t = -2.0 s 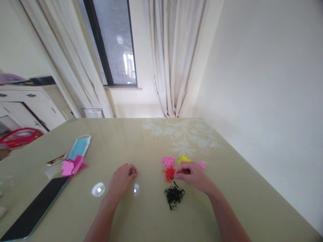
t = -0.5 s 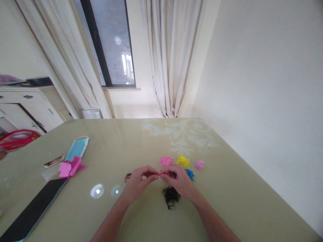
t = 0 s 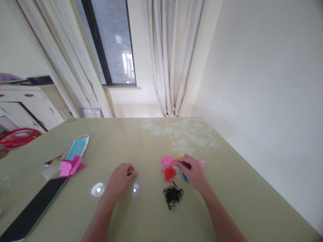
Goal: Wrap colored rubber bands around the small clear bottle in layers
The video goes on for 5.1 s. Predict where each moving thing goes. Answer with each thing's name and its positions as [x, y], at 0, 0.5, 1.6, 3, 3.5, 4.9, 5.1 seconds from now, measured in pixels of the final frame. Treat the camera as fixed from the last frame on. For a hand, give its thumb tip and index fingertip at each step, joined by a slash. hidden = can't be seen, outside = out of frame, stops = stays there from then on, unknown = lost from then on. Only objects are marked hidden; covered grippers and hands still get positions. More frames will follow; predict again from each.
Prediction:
yellow rubber band: [135, 174] [154, 171] [187, 159] hidden hidden hidden hidden
black rubber band: hidden hidden [132, 174] [173, 167] [172, 187] hidden hidden
left hand: [134, 173]/[133, 172] [152, 170]/[153, 172] [129, 171]/[129, 174] [148, 167]/[149, 169] [132, 167]/[133, 170] [127, 173]/[129, 176] [129, 172]/[130, 175]
right hand: [176, 161]/[174, 163] [168, 167]/[166, 166] [188, 160]/[187, 161] [175, 167]/[175, 168] [173, 187]/[173, 189] [181, 166]/[179, 169] [173, 184]/[173, 185]

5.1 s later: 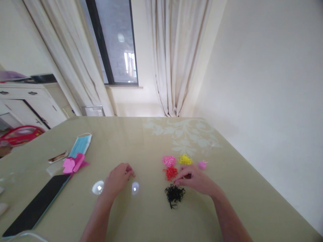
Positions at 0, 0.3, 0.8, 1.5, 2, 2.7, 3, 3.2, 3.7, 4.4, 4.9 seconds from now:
red rubber band: [133, 176] [150, 173] [163, 176] [163, 171] [167, 168] hidden hidden hidden hidden hidden hidden
black rubber band: hidden [150, 173] [164, 176] [179, 175] [175, 190] hidden hidden hidden hidden hidden hidden
small tangle of rubber bands: hidden hidden [128, 177] [128, 177] [128, 177] [130, 174] [151, 180] [166, 192] [169, 203] [170, 196] [162, 193]
left hand: [131, 170]/[132, 174] [149, 169]/[148, 174] [161, 176]/[161, 179] [160, 171]/[160, 172] [165, 167]/[168, 166] [129, 173]/[133, 173] [150, 177]/[152, 176] [165, 187]/[164, 186] [167, 196]/[168, 192] [167, 191]/[164, 185] [161, 183]/[160, 182]
right hand: [175, 183]/[175, 184] [168, 187]/[167, 181] [164, 175]/[163, 176] [182, 176]/[179, 176] [175, 191]/[173, 189] [182, 187]/[179, 184] [181, 188]/[177, 183] [176, 194]/[172, 185] [171, 201]/[166, 198] [171, 186]/[170, 187] [185, 164]/[184, 164]

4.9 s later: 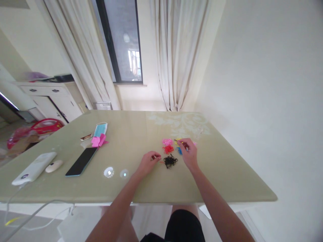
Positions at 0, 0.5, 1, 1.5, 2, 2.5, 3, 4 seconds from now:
small tangle of rubber bands: [161, 159] [159, 156] [165, 147] hidden hidden hidden hidden hidden
left hand: [161, 157]/[160, 157] [159, 155]/[159, 158] [166, 147]/[167, 149] [169, 143]/[169, 142] [167, 140]/[168, 140] [168, 140]/[169, 139] [169, 143]/[169, 140] [171, 145]/[169, 137]
right hand: [178, 141]/[178, 142] [172, 158]/[171, 159] [173, 158]/[170, 156] [169, 162]/[168, 163] stops

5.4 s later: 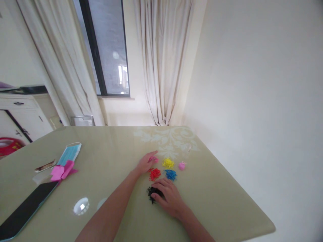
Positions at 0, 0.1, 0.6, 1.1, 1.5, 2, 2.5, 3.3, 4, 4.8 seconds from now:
small clear bottle: [190, 147] [190, 147] [190, 147] [190, 147] [190, 147] [190, 147] [190, 147] [190, 147] [148, 167] [137, 164]
left hand: [156, 158]/[158, 153] [152, 154]/[154, 150] [145, 160]/[142, 169] [153, 165]/[153, 168] [149, 163]/[152, 167] [146, 161]/[139, 170] [143, 165]/[136, 169] [141, 168]/[132, 173] [145, 171]/[145, 164] [139, 167]/[138, 160]
right hand: [152, 195]/[150, 188] [151, 199]/[150, 188] [151, 208]/[149, 185] [151, 203]/[149, 186] [152, 199]/[151, 184] [166, 178]/[174, 190] [171, 171]/[177, 186] [183, 144]/[191, 144] [149, 176]/[149, 162] [152, 193]/[150, 194]

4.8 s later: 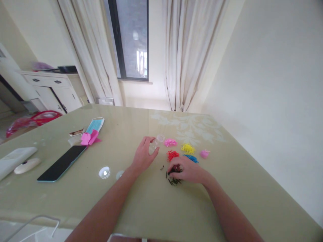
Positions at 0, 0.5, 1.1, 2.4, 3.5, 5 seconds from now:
small clear bottle: [155, 144] [158, 147] [160, 150] [164, 154] stops
small clump of black rubber bands: [175, 173] [174, 160] [173, 165] [173, 153] [172, 154] [169, 151]
left hand: [157, 147]/[156, 140] [160, 151]/[158, 143] [161, 152]/[161, 144] [165, 157]/[167, 149] [165, 157]/[168, 149] [165, 156]/[167, 147]
right hand: [170, 175]/[168, 175] [172, 160]/[171, 157] [171, 165]/[172, 163] [177, 151]/[174, 151] [176, 150]/[174, 152] [176, 150]/[177, 148]

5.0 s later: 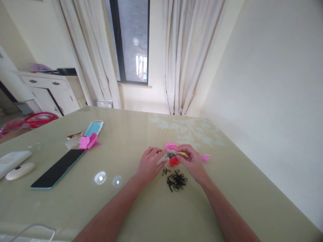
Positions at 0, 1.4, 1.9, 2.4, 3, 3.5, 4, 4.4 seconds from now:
small clump of black rubber bands: [171, 155] [156, 156] [158, 161] [161, 164] [163, 164] [161, 160] [158, 157] hidden
small clump of black rubber bands: [176, 178] [176, 177] [182, 153] [178, 155] [172, 157] [163, 159] [160, 156] hidden
right hand: [177, 154]/[178, 152] [176, 179]/[174, 180] [182, 150]/[181, 150] [181, 152]/[180, 150] [180, 154]/[177, 151] [186, 148]/[185, 146] [181, 163]/[182, 165] [176, 159]/[177, 160]

